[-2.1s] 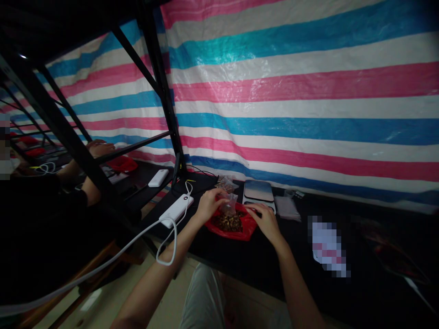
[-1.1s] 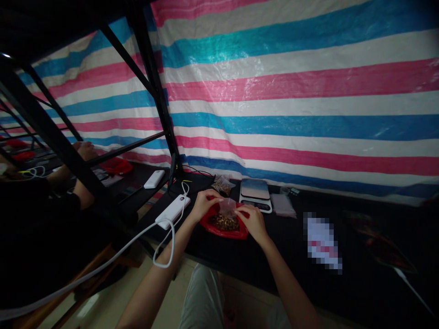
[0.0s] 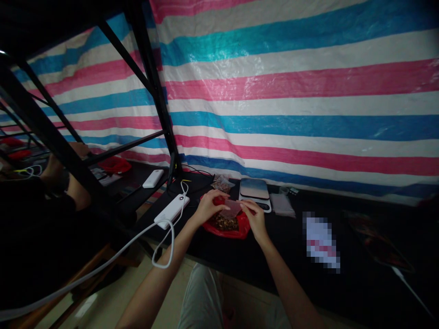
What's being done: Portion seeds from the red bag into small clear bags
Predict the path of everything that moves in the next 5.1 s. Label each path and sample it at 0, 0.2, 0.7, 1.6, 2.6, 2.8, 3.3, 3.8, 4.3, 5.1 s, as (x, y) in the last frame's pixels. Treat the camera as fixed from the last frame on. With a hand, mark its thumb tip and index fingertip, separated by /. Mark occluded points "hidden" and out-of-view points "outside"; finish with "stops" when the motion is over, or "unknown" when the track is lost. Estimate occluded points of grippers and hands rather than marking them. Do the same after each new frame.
small clear zip bag: (232, 208) (231, 208) (232, 208) (229, 200) (232, 199) (231, 199) (240, 192) (238, 195) (238, 193) (238, 199)
left hand: (230, 209)/(230, 199) (228, 214)/(226, 208) (226, 214)/(225, 210) (222, 205)/(221, 205) (223, 206)/(223, 206) (223, 206)/(224, 208) (232, 199)/(232, 203) (235, 202)/(234, 206) stops
right hand: (241, 205)/(237, 202) (240, 205)/(236, 202) (241, 206)/(237, 202) (235, 212)/(235, 212) (241, 208)/(239, 209) (240, 209)/(238, 210) (248, 204)/(246, 206) (245, 203)/(243, 205) (244, 203)/(243, 204) (241, 204)/(240, 206)

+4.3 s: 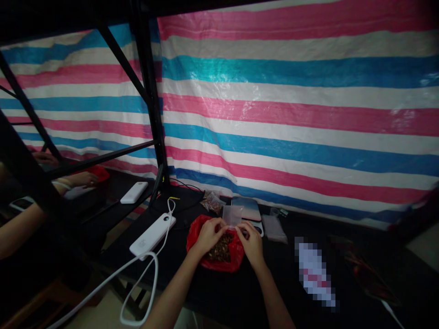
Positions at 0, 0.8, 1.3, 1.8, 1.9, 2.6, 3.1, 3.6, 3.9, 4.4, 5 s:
small clear zip bag: (232, 217) (230, 223) (234, 225) (271, 217) (273, 220) (272, 223) (276, 223) stops
small clear zip bag: (214, 201) (214, 201) (214, 201) (214, 201) (214, 201) (217, 202) (225, 199) (253, 223) (248, 229) (255, 231) (252, 232)
left hand: (228, 227)/(227, 230) (228, 230)/(229, 231) (225, 225)/(225, 227) (214, 217)/(215, 220) (215, 218)/(216, 220) (218, 210)/(216, 199) (222, 208)/(222, 202) (251, 227)/(246, 205) (245, 224)/(245, 216) (253, 227)/(246, 229) (254, 227)/(249, 232)
right hand: (238, 227)/(236, 229) (234, 229)/(233, 230) (238, 228)/(236, 229) (278, 224)/(274, 231) (280, 226)/(277, 234) (281, 226)/(281, 221) (257, 230)/(254, 224) (255, 228)/(251, 217) (253, 231)/(250, 223) (259, 227)/(259, 226) (251, 232)/(251, 238)

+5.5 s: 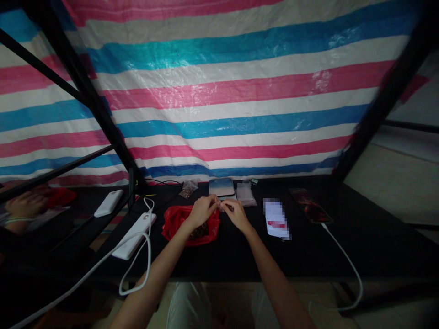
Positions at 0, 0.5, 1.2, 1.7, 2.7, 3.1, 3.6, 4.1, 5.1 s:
small clear zip bag: (220, 206) (223, 205) (222, 204) (226, 199) (198, 200) (191, 206) (193, 206) (194, 209) (198, 198)
left hand: (219, 202)/(218, 206) (220, 203)/(219, 207) (221, 202)/(222, 209) (223, 201)/(222, 208) (190, 201)/(191, 196) (187, 206)/(186, 197) (192, 205)/(191, 197) (193, 204)/(194, 202) (192, 208)/(191, 209)
right hand: (221, 204)/(220, 210) (222, 202)/(220, 207) (223, 202)/(224, 210) (231, 195)/(232, 205) (205, 202)/(205, 199) (203, 209)/(201, 207) (203, 212)/(203, 211) (203, 212)/(204, 213) (207, 207)/(207, 209)

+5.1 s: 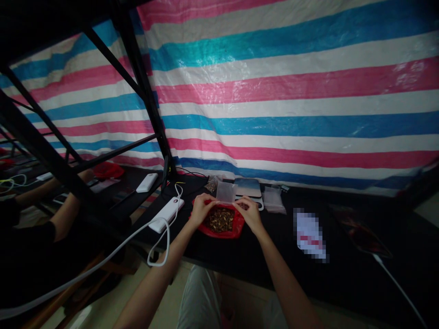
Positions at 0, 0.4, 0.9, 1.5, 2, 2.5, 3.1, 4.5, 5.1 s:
small clear zip bag: (226, 194) (225, 193) (229, 193) (231, 198) (227, 204) (228, 215) (230, 207) (273, 196) (274, 196)
small clear zip bag: (211, 186) (211, 186) (211, 186) (211, 186) (211, 186) (211, 186) (211, 186) (213, 184) (248, 192)
left hand: (219, 201)/(218, 202) (220, 201)/(219, 204) (222, 205)/(222, 206) (225, 205)/(224, 207) (225, 208)/(223, 208) (223, 213)/(225, 211) (227, 208)/(231, 208) (212, 194)/(208, 187) (254, 206)/(248, 189)
right hand: (234, 203)/(234, 206) (234, 203)/(234, 206) (233, 206)/(233, 206) (235, 204)/(234, 207) (230, 207)/(229, 206) (234, 211)/(229, 211) (237, 204)/(235, 204) (284, 199)/(285, 199) (252, 195)/(250, 188)

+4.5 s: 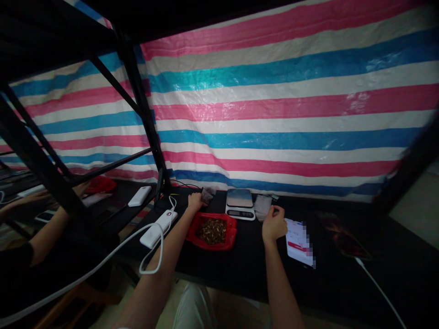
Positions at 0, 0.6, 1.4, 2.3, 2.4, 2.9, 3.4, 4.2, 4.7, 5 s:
small clear zip bag: (206, 196) (239, 202) (239, 209) (235, 211) (235, 212) (236, 211) (233, 212) (233, 212) stops
left hand: (206, 205)/(202, 199) (245, 215)/(240, 199) (236, 219)/(234, 220) (237, 211)/(234, 213) (236, 212)/(234, 213) (235, 211)/(233, 215) (232, 215)/(230, 214) (233, 212)/(231, 215) (234, 212)/(231, 213) (230, 204)/(228, 205)
right hand: (273, 207)/(274, 208) (243, 204)/(242, 198) (246, 205)/(244, 200) (234, 210)/(235, 208) (235, 210)/(235, 209) (236, 209)/(235, 210) (233, 212)/(233, 214) (234, 211)/(233, 210) (235, 210)/(236, 212) (237, 208)/(238, 211)

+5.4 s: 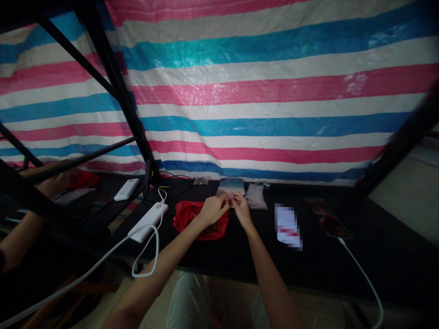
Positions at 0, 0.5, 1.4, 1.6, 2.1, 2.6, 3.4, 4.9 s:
small clear zip bag: (227, 196) (220, 199) (205, 201) (205, 204) (206, 206) (206, 207) (206, 204) (208, 201)
left hand: (228, 202)/(227, 203) (212, 194)/(213, 194) (202, 204)/(202, 194) (202, 201)/(203, 192) (203, 199)/(204, 197) (203, 205)/(201, 187) (202, 205)/(202, 201) (199, 208)/(198, 208)
right hand: (230, 198)/(231, 195) (225, 202)/(226, 197) (212, 208)/(211, 205) (213, 209)/(212, 206) (213, 212)/(212, 210) (213, 210)/(214, 211) stops

